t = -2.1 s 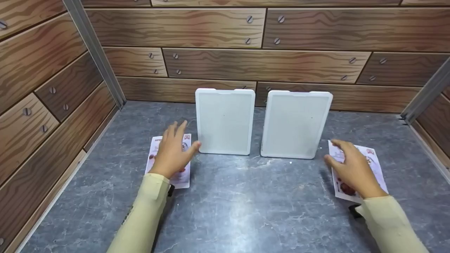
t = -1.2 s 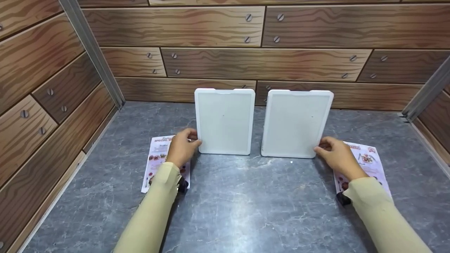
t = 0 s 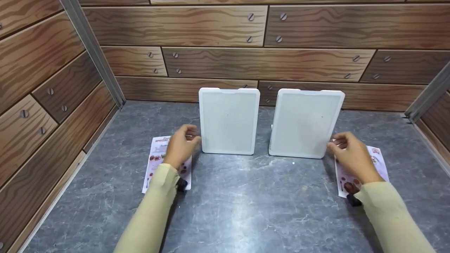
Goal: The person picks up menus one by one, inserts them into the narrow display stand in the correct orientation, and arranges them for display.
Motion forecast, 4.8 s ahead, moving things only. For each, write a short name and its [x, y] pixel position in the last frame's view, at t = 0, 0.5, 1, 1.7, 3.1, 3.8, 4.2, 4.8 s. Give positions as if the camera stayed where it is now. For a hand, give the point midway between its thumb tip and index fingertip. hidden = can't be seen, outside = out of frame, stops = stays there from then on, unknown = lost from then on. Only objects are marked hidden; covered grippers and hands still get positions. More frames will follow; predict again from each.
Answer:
printed special menu sheet: [169, 163] [169, 163] [169, 163] [170, 163] [174, 170] [175, 170] [174, 172] [192, 190]
left hand: [206, 136] [182, 141] [176, 146] [179, 149] [184, 157] [186, 161] [186, 163] [192, 171]
right hand: [333, 144] [320, 141] [300, 146] [271, 155] [204, 196] [196, 200] [200, 198] [221, 219]

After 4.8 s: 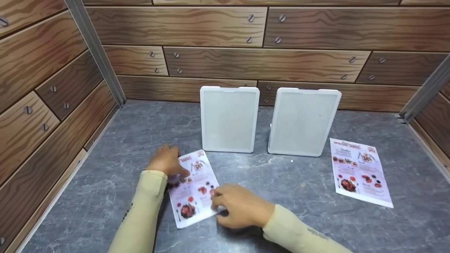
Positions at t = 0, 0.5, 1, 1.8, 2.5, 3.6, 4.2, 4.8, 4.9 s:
printed special menu sheet: [193, 187] [192, 186] [197, 189] [213, 196] [224, 198] [230, 198] stops
left hand: [192, 168] [196, 170] [200, 172] [206, 176] [215, 179] [223, 177] [223, 179] [226, 178] [225, 176]
right hand: [221, 214] [211, 210] [215, 210] [232, 216] [237, 211] [238, 208] [241, 209] stops

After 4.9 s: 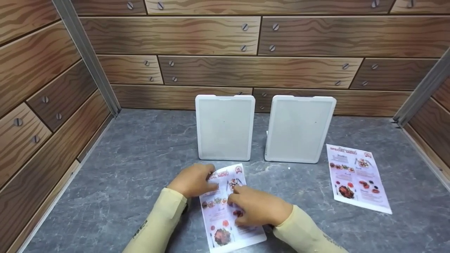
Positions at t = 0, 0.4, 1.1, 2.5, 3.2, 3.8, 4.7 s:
printed special menu sheet: [229, 206] [228, 205] [231, 186] [241, 159] [243, 148] [244, 141] [247, 144]
left hand: [223, 185] [223, 177] [224, 161] [228, 156] [232, 158] [230, 145] [231, 148]
right hand: [241, 217] [243, 215] [257, 175] [265, 148] [265, 148] [265, 148] [276, 142]

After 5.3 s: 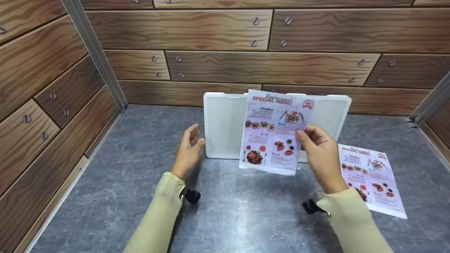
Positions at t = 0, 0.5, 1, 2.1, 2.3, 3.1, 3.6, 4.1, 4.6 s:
printed special menu sheet: [275, 134] [276, 135] [278, 133] [280, 133] [277, 133] [272, 133] [277, 134] [280, 126] [273, 122]
white display stand: [233, 126] [233, 126] [232, 128] [235, 135] stops
left hand: [209, 136] [214, 133] [215, 134] [214, 138] [211, 129] [249, 159] [250, 163] [248, 158] [237, 144]

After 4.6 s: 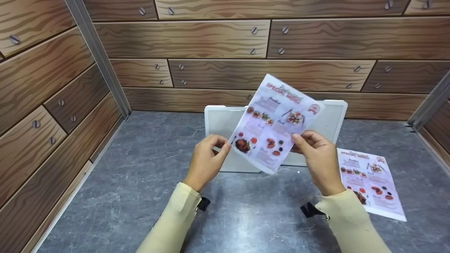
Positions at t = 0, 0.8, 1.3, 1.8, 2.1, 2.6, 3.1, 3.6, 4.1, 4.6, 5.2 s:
printed special menu sheet: [272, 126] [276, 125] [296, 124] [302, 127] [301, 128] [300, 126] [297, 119] [295, 110] [291, 98] [280, 80] [271, 72]
left hand: [237, 148] [234, 146] [219, 130] [216, 128] [217, 129] [216, 129] [216, 129] [214, 127] [216, 115] [241, 111] [245, 111]
right hand: [297, 139] [304, 135] [322, 128] [328, 126] [326, 127] [325, 125] [322, 117] [320, 109] [317, 97] [307, 80] [300, 71]

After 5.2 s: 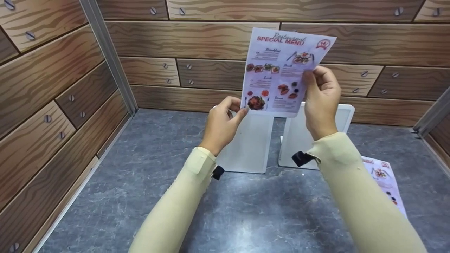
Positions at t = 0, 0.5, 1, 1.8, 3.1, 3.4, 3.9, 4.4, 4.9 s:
printed special menu sheet: [281, 74] [278, 76] [276, 64] [268, 68] [266, 68] [265, 69] [263, 70] [259, 71] [257, 70]
left hand: [252, 112] [248, 108] [244, 103] [238, 101] [239, 104] [238, 105] [235, 105] [231, 106] [229, 108]
right hand: [309, 74] [304, 73] [305, 67] [295, 70] [292, 68] [291, 70] [289, 73] [286, 73] [284, 74]

